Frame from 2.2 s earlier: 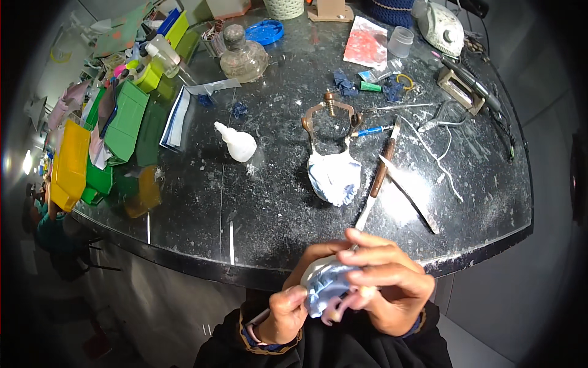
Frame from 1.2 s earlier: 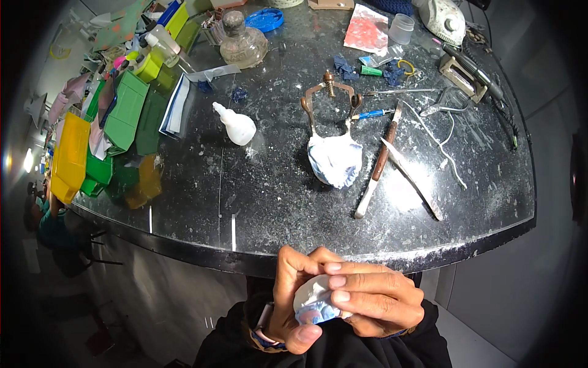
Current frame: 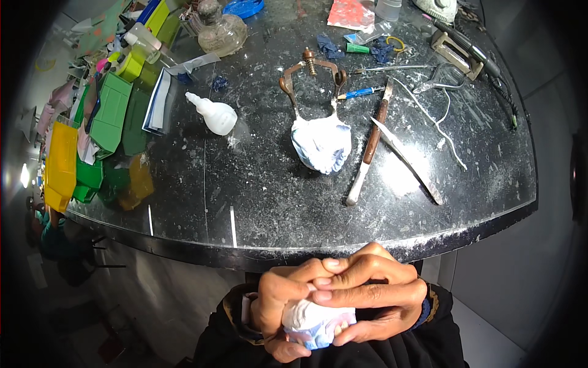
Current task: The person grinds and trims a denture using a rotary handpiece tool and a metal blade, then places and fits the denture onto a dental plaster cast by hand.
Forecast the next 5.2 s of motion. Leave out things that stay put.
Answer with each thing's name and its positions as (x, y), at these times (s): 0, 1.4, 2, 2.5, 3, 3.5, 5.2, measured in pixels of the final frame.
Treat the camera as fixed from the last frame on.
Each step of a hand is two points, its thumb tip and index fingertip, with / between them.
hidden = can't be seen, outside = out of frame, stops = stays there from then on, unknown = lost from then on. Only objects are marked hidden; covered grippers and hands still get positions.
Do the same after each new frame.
blue and white dental cast on a metal articulator arm with cross pin: (316, 322) (328, 331) (323, 345) (319, 320) (320, 352) (319, 352) (308, 335)
pink partial denture: (334, 328) (353, 330) (341, 346) (331, 323) (327, 362) (326, 362) (319, 325)
left hand: (307, 348)/(300, 287) (341, 360)/(312, 299) (335, 359)/(322, 307) (315, 339)/(319, 286) outside/(334, 303) outside/(333, 308) (264, 343)/(292, 253)
right hand: (334, 337)/(321, 291) (354, 331)/(316, 304) (342, 345)/(316, 324) (337, 337)/(318, 297) outside/(341, 347) (329, 366)/(336, 351) (334, 338)/(317, 303)

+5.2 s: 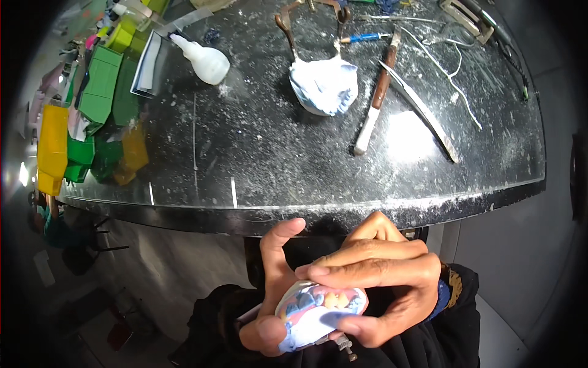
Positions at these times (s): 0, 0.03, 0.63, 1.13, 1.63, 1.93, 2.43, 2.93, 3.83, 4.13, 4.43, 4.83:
blue and white dental cast on a metal articulator arm with cross pin: (311, 315) (309, 315) (290, 322) (292, 307) (292, 316) (292, 323) (301, 308) (361, 318) (403, 309) (393, 296) (391, 298) (383, 295)
pink partial denture: (323, 302) (322, 302) (294, 308) (289, 295) (279, 307) (276, 314) (280, 305) (346, 343) (387, 329) (394, 326) (397, 327) (390, 324)
left hand: (257, 327)/(290, 214) (257, 323)/(286, 211) (237, 333)/(261, 222) (245, 333)/(253, 221) (251, 326)/(247, 226) (245, 334)/(247, 231) (278, 338)/(267, 214) (378, 344)/(328, 307) (417, 309)/(326, 316) (386, 303)/(359, 326) (396, 308)/(369, 330) (397, 307)/(363, 328)
right hand: (342, 317)/(321, 274) (338, 316)/(320, 272) (315, 315)/(290, 278) (314, 300)/(293, 235) (317, 305)/(287, 277) (310, 307)/(293, 289) (341, 299)/(310, 230) (383, 268)/(388, 176) (408, 231)/(410, 179) (385, 219)/(375, 182) (381, 226)/(365, 198) (377, 226)/(358, 196)

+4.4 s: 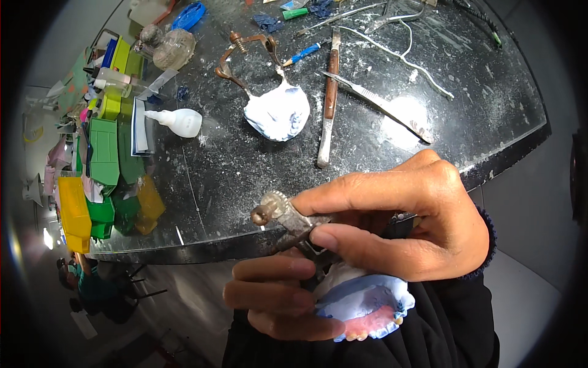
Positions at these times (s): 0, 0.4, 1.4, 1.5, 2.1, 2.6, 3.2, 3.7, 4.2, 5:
blue and white dental cast on a metal articulator arm with cross pin: (360, 296) (360, 294) (366, 287) (370, 285) (370, 285) (367, 267) (370, 257) (358, 260) (353, 256) (352, 266)
pink partial denture: (369, 324) (371, 321) (382, 313) (385, 311) (385, 311) (386, 297) (390, 287) (367, 298) (342, 292) (331, 281)
left hand: (372, 305)/(349, 327) (391, 303)/(358, 327) (392, 297)/(358, 319) (398, 299)/(358, 317) (386, 310)/(357, 318) (391, 315)/(346, 294) (396, 301)/(325, 282) (390, 317)/(291, 247) (312, 298)/(306, 196) (322, 278)/(311, 198)
right hand: (340, 230)/(315, 209) (333, 232)/(307, 209) (333, 232)/(308, 208) (335, 232)/(310, 207) (330, 229)/(313, 208) (329, 206)/(313, 198) (323, 196)/(293, 178) (344, 167)/(324, 137) (382, 169)/(390, 121) (429, 262)/(464, 209)

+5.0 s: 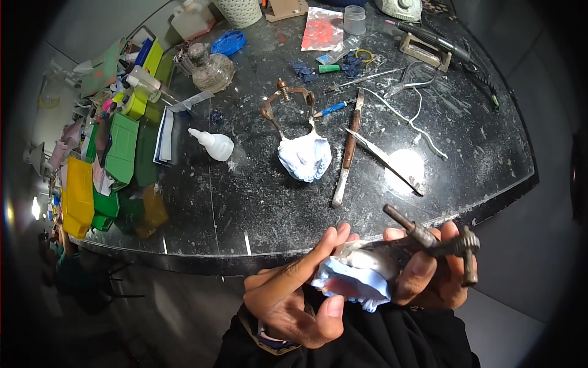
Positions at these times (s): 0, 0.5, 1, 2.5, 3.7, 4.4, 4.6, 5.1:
blue and white dental cast on a metal articulator arm with cross pin: (356, 276) (356, 277) (370, 270) (373, 283) (378, 286) (339, 272) (329, 284) (333, 278)
pink partial denture: (340, 287) hidden hidden hidden hidden (342, 299) (334, 311) (352, 284)
left hand: (330, 289)/(328, 227) (329, 280)/(332, 231) (366, 283)/(327, 275) (386, 312)/(362, 252) (381, 330)/(370, 284) (366, 298)/(328, 234) (358, 312)/(319, 241) (356, 274)/(318, 216)
right hand: (411, 276)/(434, 237) (397, 286)/(420, 241) (434, 246)/(459, 214) (393, 221)/(399, 200) (376, 219)/(396, 208) (368, 236)/(352, 195) (379, 310)/(403, 181) (352, 312)/(335, 243)

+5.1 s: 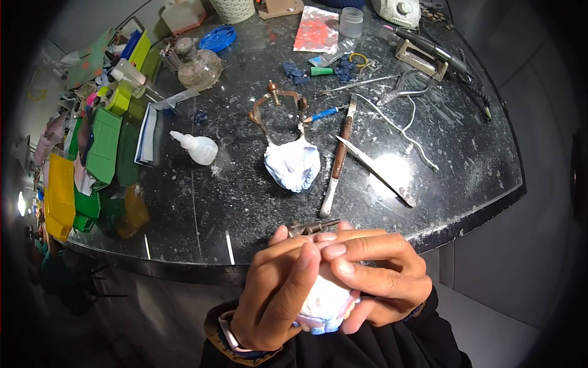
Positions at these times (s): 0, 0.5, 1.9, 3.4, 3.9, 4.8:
blue and white dental cast on a metal articulator arm with cross pin: (328, 299) (349, 304) (317, 302) (322, 285) (321, 282) (311, 311)
pink partial denture: (347, 305) (360, 296) (340, 313) (343, 275) (342, 271) (329, 310)
left hand: (349, 292)/(315, 239) (367, 288)/(359, 261) (357, 335)/(333, 243) (288, 328)/(338, 234) (275, 291)/(347, 252) (306, 340)/(338, 284)
right hand: (346, 331)/(331, 265) (353, 291)/(340, 258) (325, 307)/(338, 272) (335, 286)/(347, 246) (330, 273)/(343, 242) (332, 321)/(316, 284)

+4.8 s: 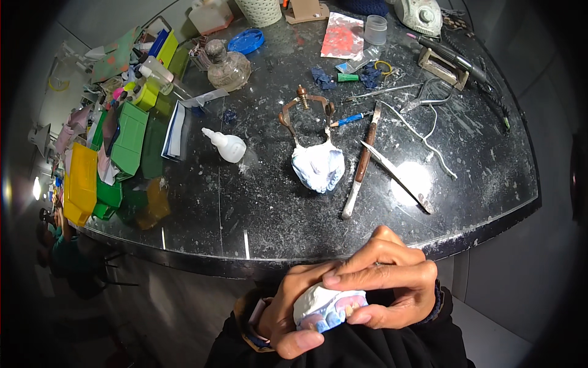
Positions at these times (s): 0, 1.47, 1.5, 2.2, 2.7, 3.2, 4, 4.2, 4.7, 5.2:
blue and white dental cast on a metal articulator arm with cross pin: (326, 305) (335, 311) (335, 311) (334, 313) (329, 317) (334, 307) (341, 309) (337, 310) (337, 315) (335, 317)
pink partial denture: (344, 305) (348, 320) (348, 320) hidden hidden (324, 326) (332, 328) (335, 325) (338, 332) (339, 334)
left hand: (318, 334)/(353, 282) (323, 323)/(319, 266) (323, 324)/(318, 266) (328, 320)/(340, 271) (319, 321)/(347, 278) (314, 307)/(350, 272) (322, 310)/(351, 262) (334, 342)/(345, 276) (346, 337)/(355, 283) (343, 334)/(350, 282)
right hand: (345, 317)/(334, 279) (339, 299)/(318, 274) (339, 299)/(318, 274) (333, 307)/(325, 287) (317, 293)/(315, 291) (324, 305)/(330, 297) (328, 325)/(351, 317) (340, 320)/(363, 309) (344, 328)/(370, 325) (328, 331)/(361, 328)

